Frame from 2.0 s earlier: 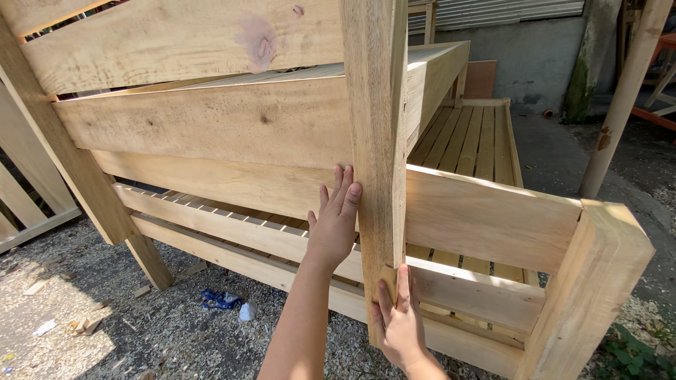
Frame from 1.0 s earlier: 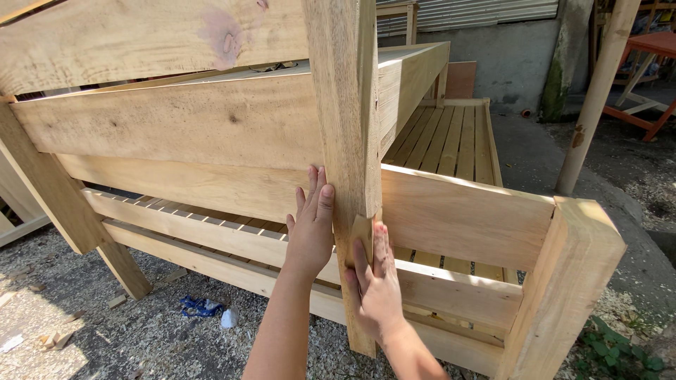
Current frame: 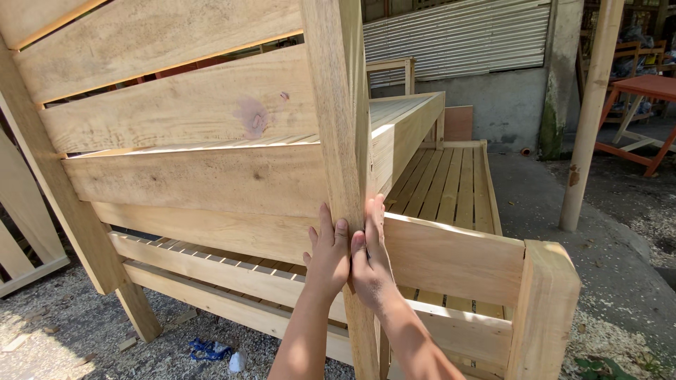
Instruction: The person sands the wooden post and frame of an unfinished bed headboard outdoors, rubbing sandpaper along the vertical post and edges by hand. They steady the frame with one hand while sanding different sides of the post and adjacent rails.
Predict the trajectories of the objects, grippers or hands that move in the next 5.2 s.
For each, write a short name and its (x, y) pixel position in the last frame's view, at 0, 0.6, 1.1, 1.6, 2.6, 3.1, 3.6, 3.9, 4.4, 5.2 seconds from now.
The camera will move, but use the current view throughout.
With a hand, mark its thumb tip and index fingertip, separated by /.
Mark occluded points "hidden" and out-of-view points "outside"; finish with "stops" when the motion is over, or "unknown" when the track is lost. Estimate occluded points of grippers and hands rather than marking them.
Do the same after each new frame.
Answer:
folded sandpaper sheet, dark grey with tan backing: (374, 229) (382, 218) (380, 243) (378, 227) (386, 206) (390, 249) (389, 225) (388, 215) (393, 315) (385, 338)
left hand: (345, 208)/(322, 194) (339, 202)/(320, 183) (334, 205)/(318, 185) stops
right hand: (359, 243)/(371, 209) (367, 265)/(371, 233) (376, 260)/(374, 235) (372, 257)/(375, 225) (391, 222)/(372, 200) (383, 255)/(364, 256) (385, 241)/(374, 231) (382, 215)/(368, 209) (380, 301)/(377, 288) (372, 316)/(379, 289)

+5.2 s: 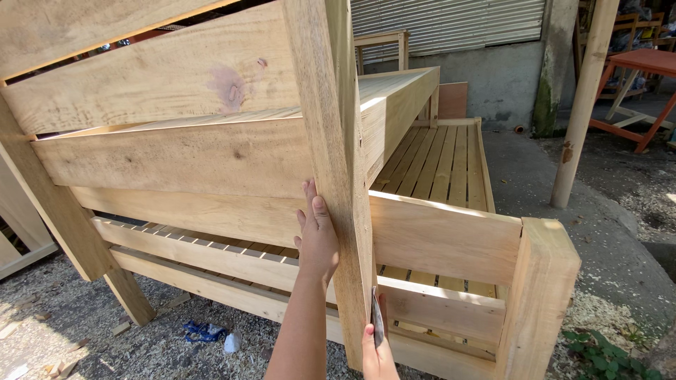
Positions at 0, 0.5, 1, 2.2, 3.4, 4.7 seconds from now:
folded sandpaper sheet, dark grey with tan backing: (377, 318) (366, 266) (367, 294) (377, 306) (380, 325) (346, 231)
left hand: (320, 190)/(312, 174) (319, 192)/(312, 175) (321, 194)/(313, 177) (317, 200)/(309, 181) (319, 192)/(310, 177) (369, 215)/(314, 192)
right hand: (365, 296)/(371, 269) (352, 261)/(362, 222) (358, 284)/(367, 248) (374, 289)/(370, 266) (375, 326)/(378, 304) (423, 198)/(427, 206)

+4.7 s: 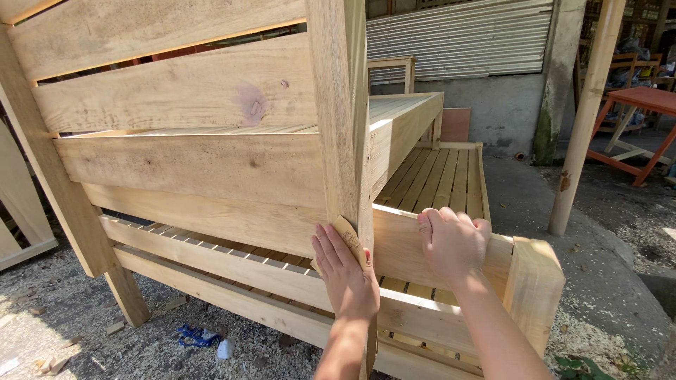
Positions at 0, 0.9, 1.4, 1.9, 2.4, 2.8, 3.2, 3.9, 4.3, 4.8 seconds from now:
folded sandpaper sheet, dark grey with tan backing: (348, 242) (338, 276) (336, 284) (330, 299) (325, 308) (351, 281) (360, 321) (360, 272) (349, 327) (348, 251)
left hand: (371, 229)/(319, 202) (340, 255)/(315, 237) (341, 270)/(321, 250) (331, 289)/(330, 278) (324, 297)/(308, 298) (361, 269)/(329, 246) (368, 296)/(330, 274) (368, 257)/(326, 237) (361, 308)/(321, 292) (369, 237)/(328, 210)
right hand: (422, 215)/(427, 223) (384, 263)/(388, 234) (368, 297)/(376, 266) (374, 305)/(380, 279) (378, 310)/(381, 287) (368, 321)/(370, 293) (390, 315)/(379, 300) (391, 315)/(374, 301) (390, 317)/(372, 301) (400, 252)/(383, 231)

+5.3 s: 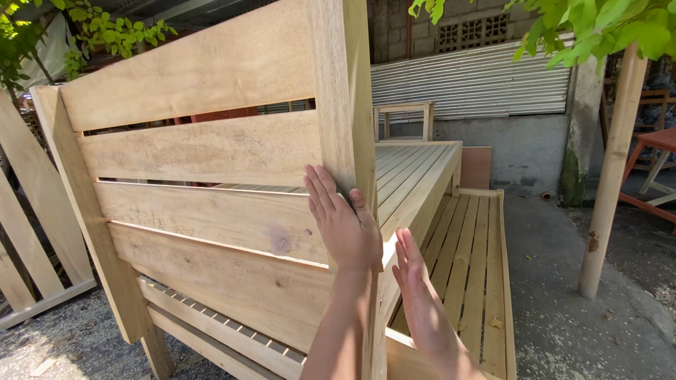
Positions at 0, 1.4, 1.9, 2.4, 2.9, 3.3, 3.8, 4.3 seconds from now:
folded sandpaper sheet, dark grey with tan backing: (346, 203) (330, 159) (299, 119) (327, 148) (340, 153) (337, 189) (333, 200) (365, 227)
left hand: (352, 189)/(317, 167) (342, 148)/(307, 131) (314, 110)/(287, 99) (342, 137)/(306, 112) (356, 147)/(320, 113) (356, 178)/(320, 147) (349, 200)/(315, 171) (359, 196)/(359, 208)
right hand: (421, 267)/(405, 234) (374, 189)/(381, 170) (355, 177)/(368, 157) (359, 192)/(362, 170) (360, 197)/(364, 173) (366, 200)/(365, 182) (360, 207)/(363, 187) (431, 211)/(379, 213)

